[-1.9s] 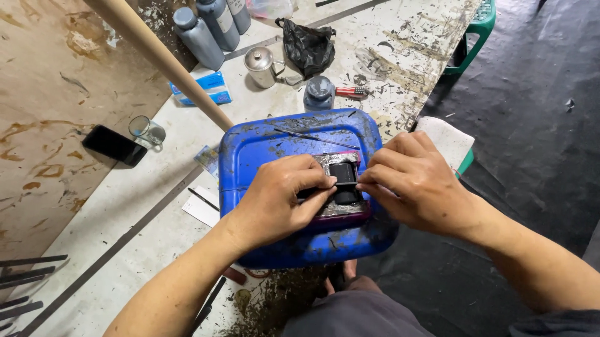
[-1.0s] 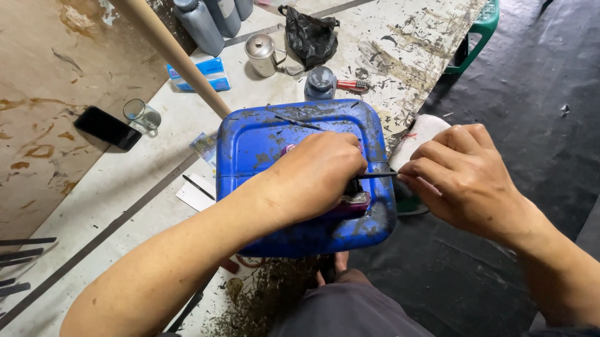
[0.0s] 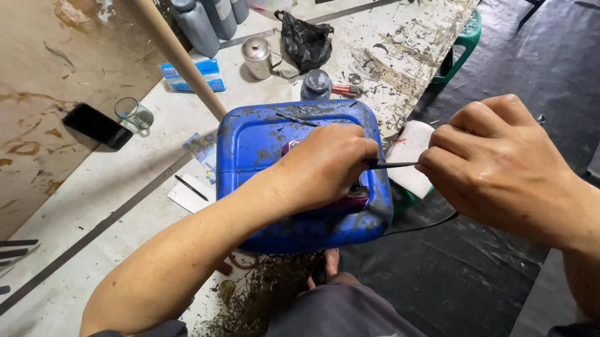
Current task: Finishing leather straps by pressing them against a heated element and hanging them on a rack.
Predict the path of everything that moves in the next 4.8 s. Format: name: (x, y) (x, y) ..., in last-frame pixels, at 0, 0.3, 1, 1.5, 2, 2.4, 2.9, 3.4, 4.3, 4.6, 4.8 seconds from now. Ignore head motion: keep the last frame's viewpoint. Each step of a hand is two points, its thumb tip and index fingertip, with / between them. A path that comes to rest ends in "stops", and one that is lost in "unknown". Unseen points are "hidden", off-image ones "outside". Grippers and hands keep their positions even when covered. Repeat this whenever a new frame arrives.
black leather strap: (396, 165) (397, 161) (393, 160) (449, 169) (452, 223) (457, 255) (408, 299) outside outside outside outside
left hand: (361, 163)/(362, 167) (368, 164)/(365, 162) (362, 166)/(362, 160) (392, 163)/(412, 163) (478, 258)/(463, 250) (475, 261)/(476, 271) (430, 308)/(434, 318) outside outside outside outside
right hand: (420, 150)/(447, 167) (420, 148)/(450, 166) (418, 145)/(444, 172) (469, 174)/(495, 198) (477, 242)/(483, 243) (486, 261)/(487, 260) (466, 328)/(436, 329) (412, 323)/outside (431, 334)/outside outside (457, 327)/(467, 329)

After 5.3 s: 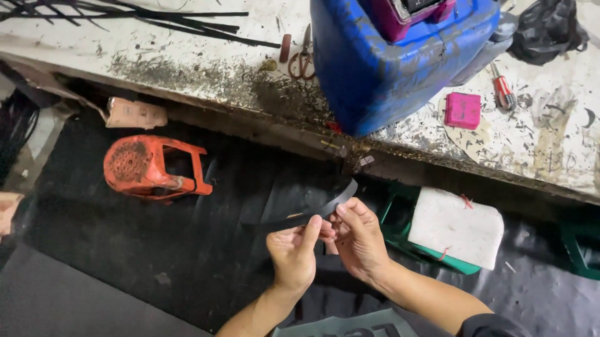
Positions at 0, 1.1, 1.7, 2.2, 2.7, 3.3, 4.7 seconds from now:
black leather strap: (307, 215) outside outside outside outside outside outside
left hand: (318, 218)/(329, 229) outside outside outside outside outside outside
right hand: (339, 207)/(342, 217) outside outside outside outside outside outside

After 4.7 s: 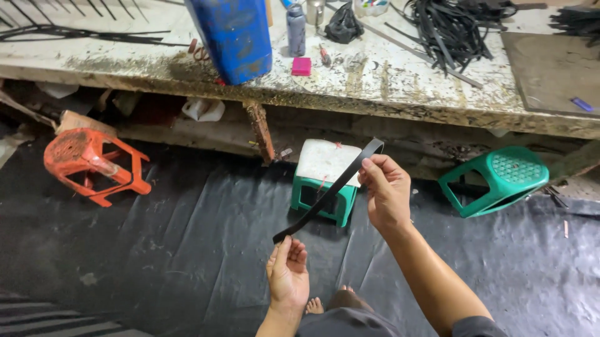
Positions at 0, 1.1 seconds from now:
black leather strap: (332, 192) (452, 185)
left hand: (287, 240)/(290, 240) (473, 256)/(452, 247)
right hand: (366, 161)/(366, 166) (408, 223)/(412, 225)

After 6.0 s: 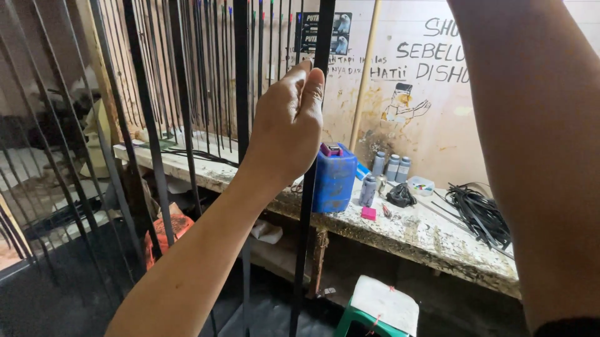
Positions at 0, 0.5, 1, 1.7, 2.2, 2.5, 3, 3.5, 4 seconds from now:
black leather strap: (313, 159) (304, 163) (295, 236) hidden hidden hidden hidden hidden hidden
left hand: (317, 70)/(304, 60) (307, 83)/(300, 77) (279, 313)/(252, 253) (430, 292)/(429, 298) (376, 226)/(377, 236) (332, 205)/(334, 206) (284, 189)/(285, 190) (270, 174)/(270, 177) (260, 169)/(263, 170)

